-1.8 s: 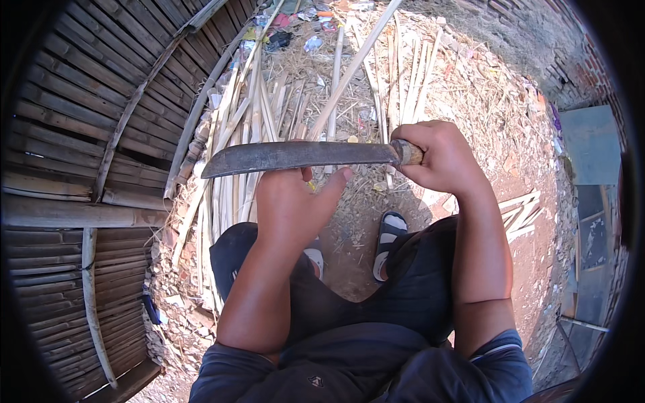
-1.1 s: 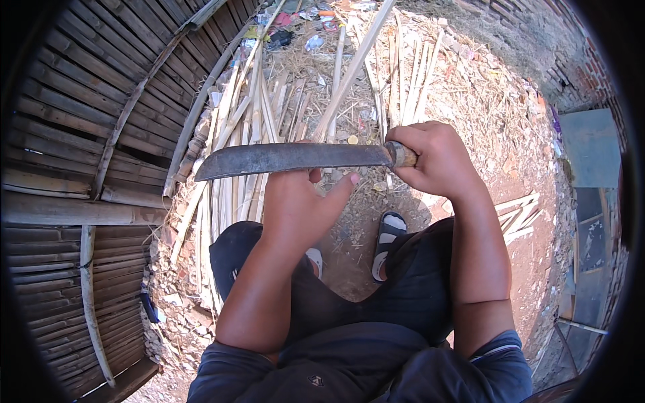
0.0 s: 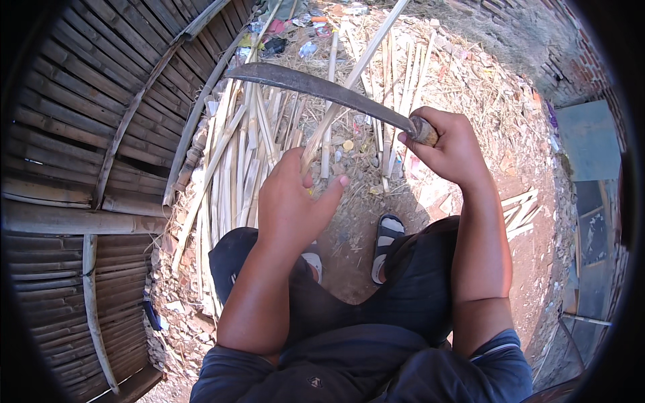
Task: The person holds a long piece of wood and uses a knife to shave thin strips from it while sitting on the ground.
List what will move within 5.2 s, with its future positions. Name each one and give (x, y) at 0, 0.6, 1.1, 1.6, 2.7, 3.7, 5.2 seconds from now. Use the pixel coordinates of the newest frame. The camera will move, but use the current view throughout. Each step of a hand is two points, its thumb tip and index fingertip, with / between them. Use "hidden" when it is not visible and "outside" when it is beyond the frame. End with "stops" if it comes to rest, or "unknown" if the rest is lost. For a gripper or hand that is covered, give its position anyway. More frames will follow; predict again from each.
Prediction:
machete with wooden handle: (343, 97) (327, 136) (336, 104) (349, 79) (318, 106) (492, 68) (503, 115)
long thin pale bamboo strip: (355, 75) (360, 64) (337, 57) (348, 37) (241, 123) (235, 113) hidden
left hand: (336, 183)/(303, 162) (324, 176)/(286, 156) (312, 166)/(281, 157) (294, 153)/(258, 159) (174, 332)/(170, 330) (179, 301)/(186, 309) (244, 272)/(223, 267)
right hand: (405, 144)/(411, 129) (393, 154)/(396, 137) (395, 134)/(400, 120) (403, 123)/(413, 110) (390, 147)/(400, 126) (459, 92)/(460, 102) (489, 108)/(487, 114)

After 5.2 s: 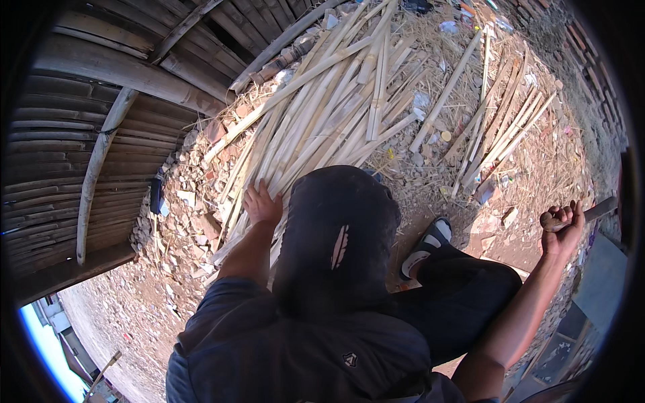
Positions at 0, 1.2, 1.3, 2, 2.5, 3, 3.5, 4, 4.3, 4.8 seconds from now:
machete with wooden handle: (582, 215) (580, 204) (580, 204) (581, 222) (586, 202) (569, 145) (483, 126) (465, 122) (463, 114) (458, 115)
bamboo slat with a knot: (379, 86) (379, 86) (379, 86) (382, 70) (364, 43) outside outside outside outside outside
left hand: (279, 195)/(260, 180) (298, 147)/(291, 136) (307, 146)/(300, 135) (372, 144)/(367, 120) (337, 91)/(333, 69) outside unknown
right hand: (578, 201)/(574, 204) (573, 193)/(569, 196) (573, 193)/(569, 195) (569, 213)/(563, 213) (564, 202)/(559, 203) (539, 177)/(536, 180) (491, 193)/(497, 186) (480, 205)/(488, 183) stops

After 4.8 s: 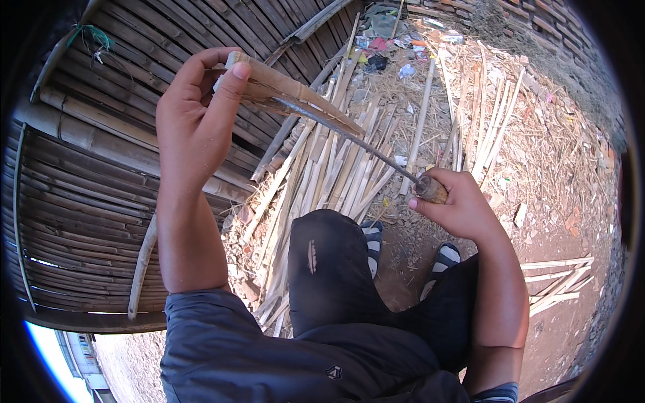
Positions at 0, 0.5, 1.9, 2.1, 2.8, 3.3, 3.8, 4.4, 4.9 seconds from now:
machete with wooden handle: (371, 150) (369, 152) (359, 143) (361, 145) (365, 146) (382, 118) (370, 139) (357, 148) (358, 149)
bamboo slat with a knot: (292, 103) (292, 106) (293, 105) (295, 106) (292, 107) (299, 96) (292, 103) (286, 127) (284, 132)
narrow tan bamboo strip: hidden hidden (300, 87) (305, 87) (316, 84) (309, 61) (301, 90) (300, 102) (302, 106)
left hand: (244, 65)/(236, 56) (242, 68)/(237, 59) (240, 66)/(243, 39) (244, 66)/(248, 38) (252, 71)/(257, 40) (260, 46)/(248, 23) (235, 60)/(222, 33) (240, 119)/(226, 57) (242, 133)/(232, 63)
right hand: (413, 204)/(424, 184) (410, 205)/(420, 184) (397, 203)/(415, 188) (400, 211)/(410, 193) (401, 215)/(409, 200) (412, 174)/(430, 162) (408, 192)/(420, 169) (404, 201)/(416, 175) (402, 202)/(415, 177)

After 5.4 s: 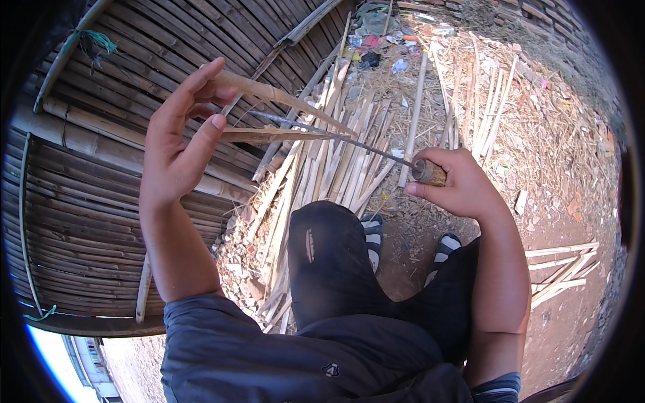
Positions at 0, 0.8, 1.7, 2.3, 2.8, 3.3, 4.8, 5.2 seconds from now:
machete with wooden handle: (353, 143) (353, 133) (354, 123) (343, 109) (346, 100) (444, 64) (322, 56) (416, 82)
bamboo slat with a knot: (274, 135) (283, 140) (285, 134) (297, 133) (290, 119) (295, 94) (225, 215) (263, 155)
narrow tan bamboo strip: (286, 99) (291, 94) (293, 84) (310, 79) (315, 70) (413, 55) (324, 80) (346, 98)
left hand: (219, 117)/(220, 62) (233, 131)/(241, 45) (232, 120)/(249, 34) (250, 114)/(285, 33) (230, 83)/(246, 49) (227, 34)/(237, 27) (102, 279)/(103, 263) (123, 171)/(135, 151)
right hand: (411, 190)/(418, 164) (396, 179)/(407, 154) (397, 180)/(408, 157) (382, 161)/(399, 139) (387, 157)/(407, 146) (447, 122)/(460, 120) (330, 81)/(350, 71) (419, 120)/(435, 124)

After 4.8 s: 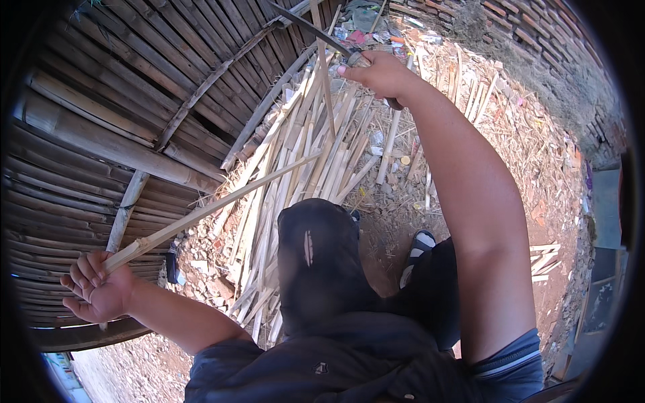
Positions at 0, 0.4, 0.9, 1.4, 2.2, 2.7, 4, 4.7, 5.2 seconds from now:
machete with wooden handle: (335, 44) (427, 88) (453, 127) (422, 136) (428, 129) (405, 117) (386, 172) (389, 164) (409, 136)
bamboo slat with a knot: (207, 210) (288, 143) (338, 120) (339, 127) (347, 121) (327, 112) (320, 117) (333, 117) (339, 116)
narrow tan bamboo strip: (324, 69) (339, 94) stops
left hand: (67, 297)/(66, 277) (96, 152)/(117, 122) (204, 27)/(233, 21) (205, 51)/(222, 62) (231, 40)/(243, 58) (215, 42)/(225, 49) (219, 48)/(213, 56) (230, 46)/(239, 58) (250, 46)/(248, 58)
right hand: (341, 72)/(357, 65) (427, 125)/(435, 130) (456, 166)/(461, 173) (432, 178)/(436, 177) (415, 172)/(422, 169) (396, 159)/(406, 158) (389, 189)/(397, 186) (389, 194)/(395, 193) (396, 175)/(403, 172)

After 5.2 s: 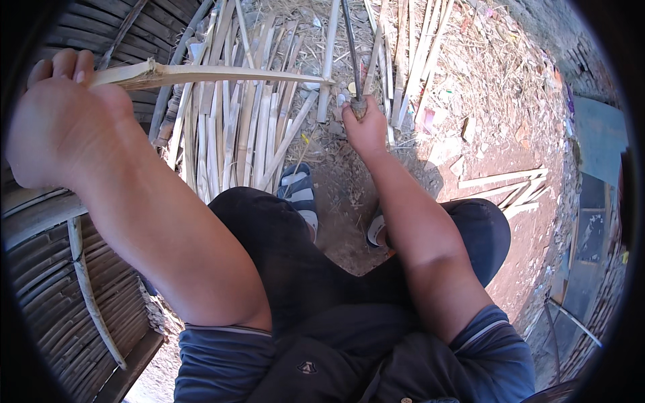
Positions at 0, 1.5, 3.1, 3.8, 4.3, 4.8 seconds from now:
machete with wooden handle: (354, 60) (337, 102) (346, 102) (353, 100) (362, 118) (341, 31)
bamboo slat with a knot: (210, 74) (164, 102) (200, 91) (220, 82) (226, 79) (203, 74)
right hand: (343, 113)/(354, 107) (348, 131)/(361, 128) (347, 117)/(347, 133) (356, 115)/(352, 131) (358, 137)/(376, 140) (328, 86)/(337, 87)

